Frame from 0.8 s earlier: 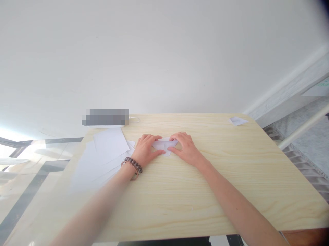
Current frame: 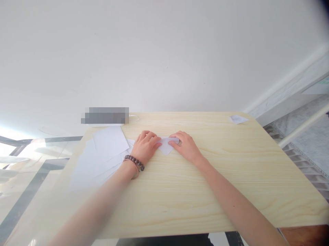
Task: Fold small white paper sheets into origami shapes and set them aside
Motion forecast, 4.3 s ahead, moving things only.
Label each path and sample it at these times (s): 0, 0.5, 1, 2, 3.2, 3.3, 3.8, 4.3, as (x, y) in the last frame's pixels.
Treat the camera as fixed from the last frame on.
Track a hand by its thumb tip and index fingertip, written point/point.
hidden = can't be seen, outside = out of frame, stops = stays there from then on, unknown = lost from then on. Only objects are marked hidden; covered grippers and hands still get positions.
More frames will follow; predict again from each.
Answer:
right hand: (171, 142)/(169, 140) (172, 147)/(169, 145) (171, 142)/(169, 140) (174, 142)/(170, 140) stops

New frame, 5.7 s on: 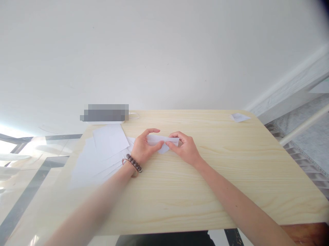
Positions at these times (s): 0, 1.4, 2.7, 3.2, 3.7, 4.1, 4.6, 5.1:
partly folded white paper: (164, 141) (168, 141) (167, 146) (166, 147) (167, 148) (169, 147) stops
left hand: (163, 142)/(159, 132) (167, 143)/(165, 144) (166, 146)/(162, 148) (165, 146)/(162, 147) (164, 147)/(162, 148) (160, 148)/(165, 148) (160, 152)/(166, 154) (160, 150)/(169, 145)
right hand: (169, 143)/(169, 140) (174, 141)/(174, 136) (177, 147)/(179, 150) (180, 146)/(170, 142) (177, 147)/(176, 150) (177, 142)/(173, 144) (178, 140)/(175, 143) (179, 139)/(176, 143)

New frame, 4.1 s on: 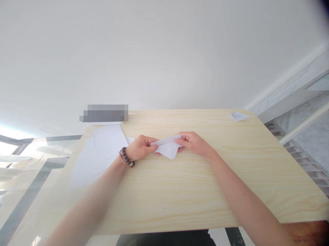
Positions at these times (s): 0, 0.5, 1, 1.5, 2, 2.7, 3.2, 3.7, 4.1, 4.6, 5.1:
partly folded white paper: (168, 146) (169, 146) (169, 144) (169, 140) (167, 139) (167, 135) (166, 135) (166, 135) (166, 136) stops
left hand: (159, 147)/(164, 148) (159, 152)/(165, 154) (159, 149)/(168, 144) (156, 136)/(163, 137) (159, 138)/(158, 134) (157, 136)/(157, 133) (159, 141)/(162, 137) (159, 143)/(162, 139) (160, 141)/(161, 141) (159, 140)/(161, 138) (159, 140)/(161, 137)
right hand: (176, 141)/(172, 143) (177, 140)/(174, 143) (178, 139)/(175, 142) (177, 137)/(174, 136) (176, 138)/(176, 138) (180, 135)/(178, 133) (177, 140)/(176, 136) (178, 139)/(172, 138) (177, 137)/(174, 138) (177, 135)/(174, 136) (177, 136)/(171, 135)

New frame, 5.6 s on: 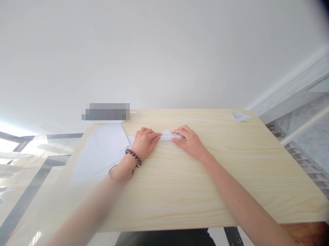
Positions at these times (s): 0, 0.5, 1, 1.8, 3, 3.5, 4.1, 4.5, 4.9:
left hand: (160, 138)/(162, 135) (160, 138)/(162, 136) (157, 137)/(163, 134) (156, 139)/(171, 141) (157, 139)/(171, 141) (158, 139)/(171, 141) (157, 139)/(170, 141) (155, 141)/(166, 142) (154, 142)/(166, 142)
right hand: (174, 140)/(172, 134) (174, 139)/(172, 139) (178, 137)/(175, 135) (177, 139)/(173, 140) (177, 136)/(174, 136) (184, 137)/(176, 136) (174, 139)/(173, 139) (174, 139)/(174, 139) (176, 136)/(183, 129)

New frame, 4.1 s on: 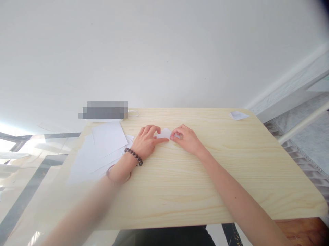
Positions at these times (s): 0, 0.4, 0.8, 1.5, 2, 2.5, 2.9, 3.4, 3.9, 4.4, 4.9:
left hand: (156, 137)/(169, 140) (153, 139)/(165, 141) (153, 141)/(165, 141) (151, 138)/(158, 144) (151, 140)/(156, 144) (162, 142)/(168, 139) (163, 142)/(167, 138) (162, 140)/(161, 137) (162, 142)/(163, 140) (160, 141)/(163, 138) (161, 140)/(161, 137)
right hand: (172, 138)/(172, 138) (172, 137)/(173, 138) (175, 135)/(181, 127) (175, 135)/(181, 126) (176, 134)/(181, 126) (174, 138)/(174, 131) (169, 141)/(170, 132) (170, 139)/(171, 135) (170, 142)/(169, 142) (173, 138)/(172, 138) (173, 139)/(173, 138)

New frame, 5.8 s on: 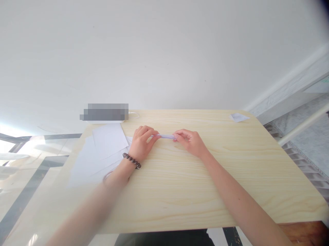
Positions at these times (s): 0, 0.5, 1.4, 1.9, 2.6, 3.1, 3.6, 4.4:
partly folded white paper: (166, 137) (167, 137) (165, 137) (167, 135) (166, 134) (162, 139) (157, 149) (155, 154)
left hand: (159, 137)/(159, 136) (163, 141)/(164, 139) (162, 140)/(161, 136) (161, 140)/(165, 137) (159, 139)/(163, 129) (163, 141)/(163, 135) (163, 142)/(164, 143) (163, 142)/(163, 147)
right hand: (177, 136)/(173, 137) (176, 136)/(173, 133) (174, 139)/(169, 136) (175, 137)/(170, 137) (176, 135)/(175, 134) (173, 140)/(171, 139) (171, 143)/(167, 142) (171, 145)/(167, 144)

